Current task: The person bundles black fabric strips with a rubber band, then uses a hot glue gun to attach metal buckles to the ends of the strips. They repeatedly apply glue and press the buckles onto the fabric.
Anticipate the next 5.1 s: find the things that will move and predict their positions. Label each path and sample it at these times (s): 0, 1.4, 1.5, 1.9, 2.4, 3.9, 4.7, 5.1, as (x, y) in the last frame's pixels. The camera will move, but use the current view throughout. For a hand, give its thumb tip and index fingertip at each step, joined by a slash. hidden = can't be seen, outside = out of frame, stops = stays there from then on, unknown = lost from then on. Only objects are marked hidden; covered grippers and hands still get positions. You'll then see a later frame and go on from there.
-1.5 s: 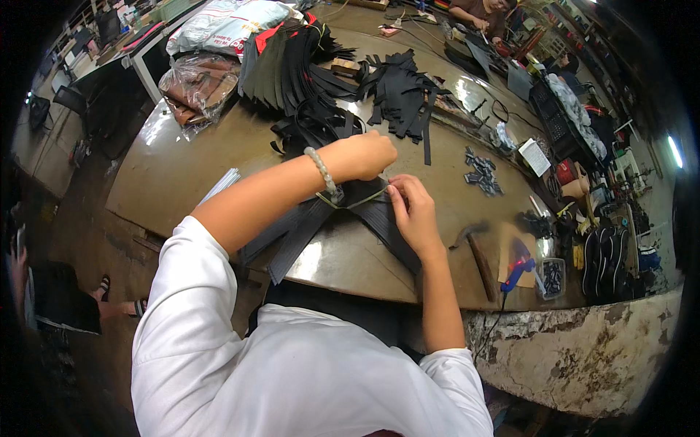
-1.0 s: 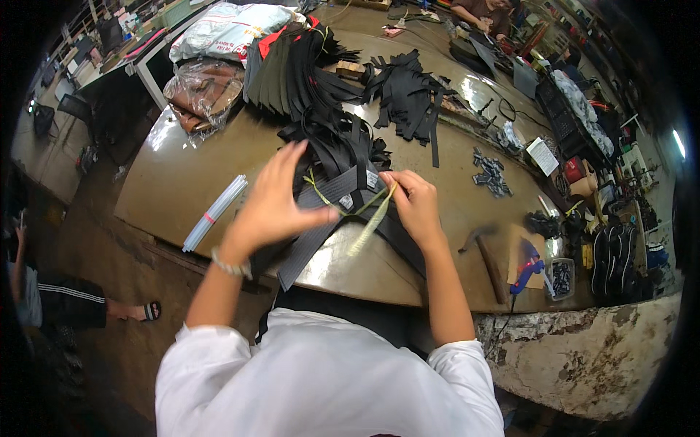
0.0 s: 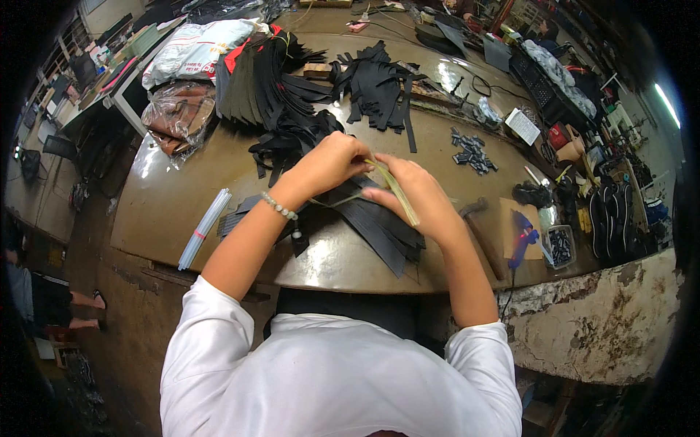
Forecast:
bundle of gray and black fabric straps: (337, 197) (326, 195) (327, 191) (331, 191) (317, 186) (317, 186) (308, 184) (300, 187)
yellow-green tie string: (366, 186) (327, 186) (324, 184) (333, 190) (344, 196) (330, 196) (314, 199) (303, 200)
left hand: (366, 168)/(367, 161) (343, 165)/(339, 159) (338, 156)/(334, 155) (363, 164)/(362, 157) (336, 210)/(336, 203) (317, 204)/(314, 202) (290, 202)/(281, 196) (288, 207)/(280, 204)
right hand: (375, 184)/(379, 177) (372, 178)/(367, 183) (369, 184)/(364, 190) (322, 231)/(325, 229) (361, 181)/(357, 185) (357, 184)/(359, 187) (326, 181)/(336, 159) (320, 190)/(323, 174)

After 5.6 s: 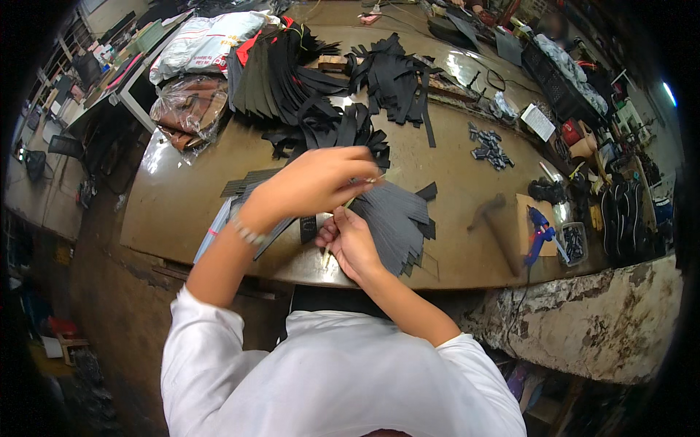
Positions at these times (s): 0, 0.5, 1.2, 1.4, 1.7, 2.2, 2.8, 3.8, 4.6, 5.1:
bundle of gray and black fabric straps: (334, 194) (334, 194) (334, 194) (334, 194) (334, 194) (334, 194) (334, 194) (640, 151) (581, 183) (581, 183)
yellow-green tie string: (348, 204) (356, 189) (356, 183) (360, 177) (358, 173) (352, 182) (344, 190) (654, 142) (587, 177) (587, 177)
bundle of black and red fabric strips: (273, 66) (273, 66) (273, 66) (273, 66) (273, 66) (273, 66) (273, 66) (283, 64) (263, 24) (307, 161)
yellow-green tie string: (299, 35) (299, 35) (299, 35) (299, 35) (299, 35) (299, 35) (299, 35) (299, 35) (284, 3) (323, 155)
left hand: (360, 190)/(377, 182) (364, 168)/(366, 164) (353, 184)/(357, 191) (348, 191)/(350, 183) (351, 184)/(356, 176) (344, 188)/(348, 191) (323, 202)/(317, 198) (286, 63)/(265, 43) (232, 28)/(222, 9) (275, 123)/(279, 97)
right hand: (339, 202)/(321, 208) (352, 209)/(355, 206) (374, 173)/(365, 173) (372, 164)/(363, 169) (365, 162)/(360, 170) (354, 198)/(355, 185) (367, 201)/(380, 181) (651, 151)/(654, 160) (571, 101)/(569, 88) (413, 178)/(406, 158)

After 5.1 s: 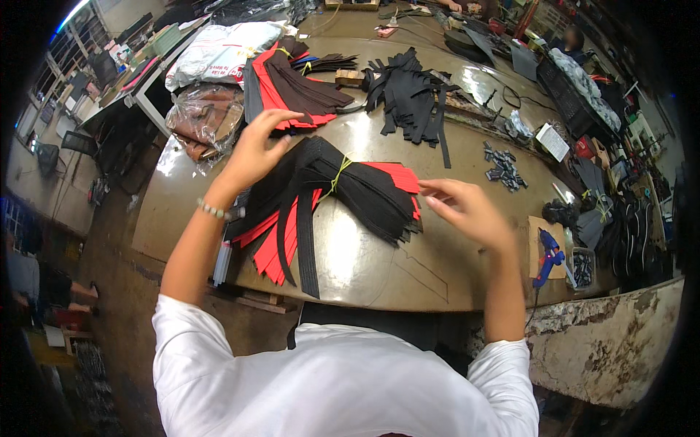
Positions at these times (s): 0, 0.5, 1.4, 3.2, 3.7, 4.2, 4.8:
bundle of black and red fabric strips: (323, 180) (318, 170) (317, 153) (326, 145) (320, 152) (326, 147) (322, 160)
yellow-green tie string: (339, 175) (340, 166) (215, 286) hidden hidden hidden hidden
left hand: (292, 140)/(296, 114) (329, 176)/(324, 174) (146, 262)/(150, 263) (188, 202)/(179, 184) (310, 160)/(289, 117) (325, 170)/(311, 120) (303, 184)/(290, 135)
right hand: (427, 202)/(421, 182) (339, 189)/(358, 147) (282, 311)/(282, 314) (318, 204)/(331, 194) (319, 133)/(323, 131) (348, 181)/(359, 122) (342, 190)/(347, 126)

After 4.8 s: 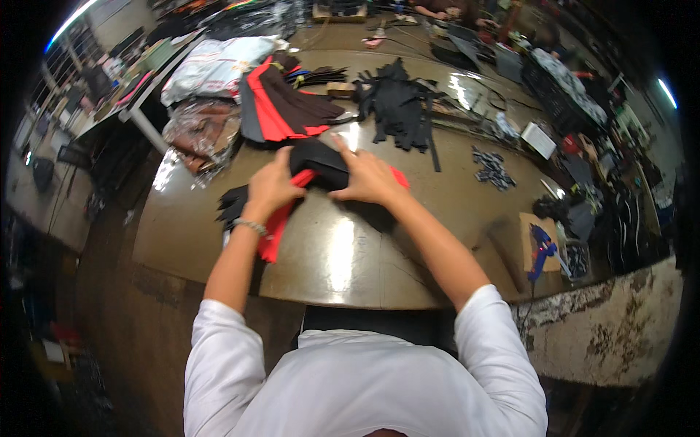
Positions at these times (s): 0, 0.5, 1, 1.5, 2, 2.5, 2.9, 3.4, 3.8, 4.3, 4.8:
bundle of black and red fabric strips: (317, 169) (268, 162) (279, 155) stops
small clear container of labels: (505, 127) (505, 127) (504, 131) (501, 131) (505, 132) (502, 131) (500, 127) (487, 136) (456, 154) stops
left hand: (299, 194)/(286, 146) (259, 191)/(229, 146) (332, 261)/(337, 252) (321, 252)/(323, 246) stops
right hand: (337, 198)/(340, 136) (502, 140)/(503, 138) (514, 135)/(512, 127) (499, 132)/(503, 123) (512, 122)/(517, 123) (507, 123)/(512, 122) (503, 141)/(507, 136) (491, 155)/(493, 152) (462, 156)/(466, 149) (455, 156)/(463, 142) (467, 146)/(468, 143)

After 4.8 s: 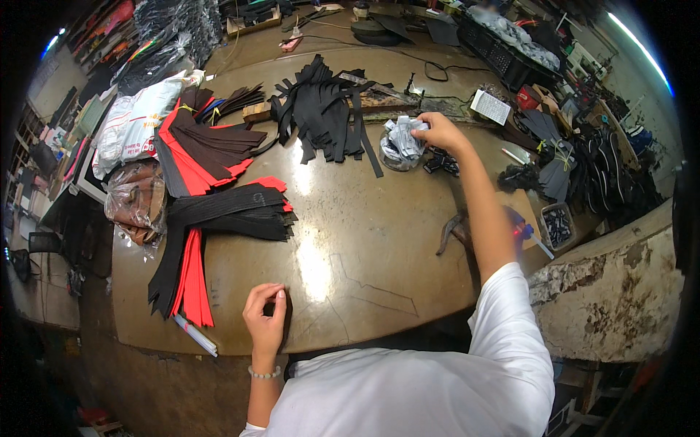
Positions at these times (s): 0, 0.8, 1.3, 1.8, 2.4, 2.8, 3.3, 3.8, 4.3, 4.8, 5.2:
bunch of white labels: (405, 134) (408, 132) (407, 136) (433, 142) (419, 191) stops
gray printed label strip: hidden hidden hidden hidden hidden hidden hidden (396, 135) (410, 126) (441, 109) (402, 128)
left hand: (279, 293)/(280, 287) (297, 279)/(298, 271) (398, 156)/(386, 132) (397, 156)/(382, 134) (391, 137)/(384, 133) (383, 133)/(376, 133) (382, 132)/(377, 127) (403, 167)/(393, 130) (404, 169)/(390, 143) (401, 163)/(393, 132) (361, 146)/(394, 160)
right hand: (409, 134)/(411, 130) (410, 127)/(411, 122) (409, 131)/(409, 128) (429, 139)/(429, 135) (410, 176)/(415, 167) (398, 160)/(398, 147) (393, 146)/(388, 130) (391, 141)/(399, 144) (410, 110)/(409, 114) (443, 100)/(440, 103) (406, 115)/(400, 114)

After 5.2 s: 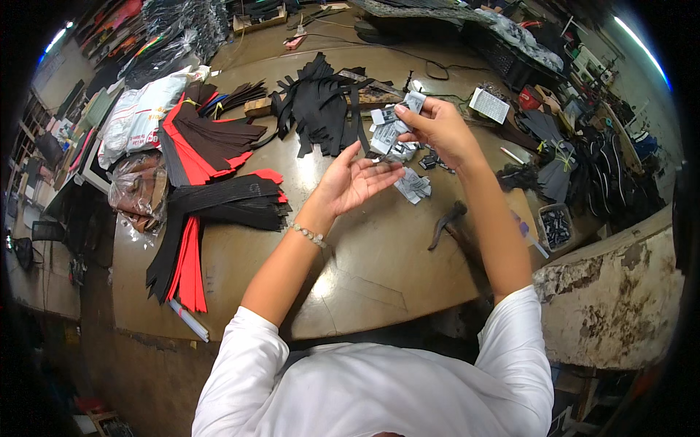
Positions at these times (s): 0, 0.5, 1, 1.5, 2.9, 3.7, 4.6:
gray printed label strip: (396, 123) (386, 204) (435, 164) (405, 179) (415, 179) stops
small black label piece: hidden (353, 183) (343, 188) (373, 205) (341, 194) hidden hidden
left hand: (356, 141)/(389, 155) (341, 163)/(352, 142) (333, 174)/(346, 158) (389, 202)/(392, 192) (351, 188)/(355, 178) (385, 149)/(386, 143) (375, 135)/(382, 126)
right hand: (398, 109)/(393, 109) (398, 197)/(390, 191) (436, 156)/(429, 152) (416, 175)/(411, 166) (395, 135)/(396, 126) (406, 144)/(412, 138) (417, 138)/(423, 133)

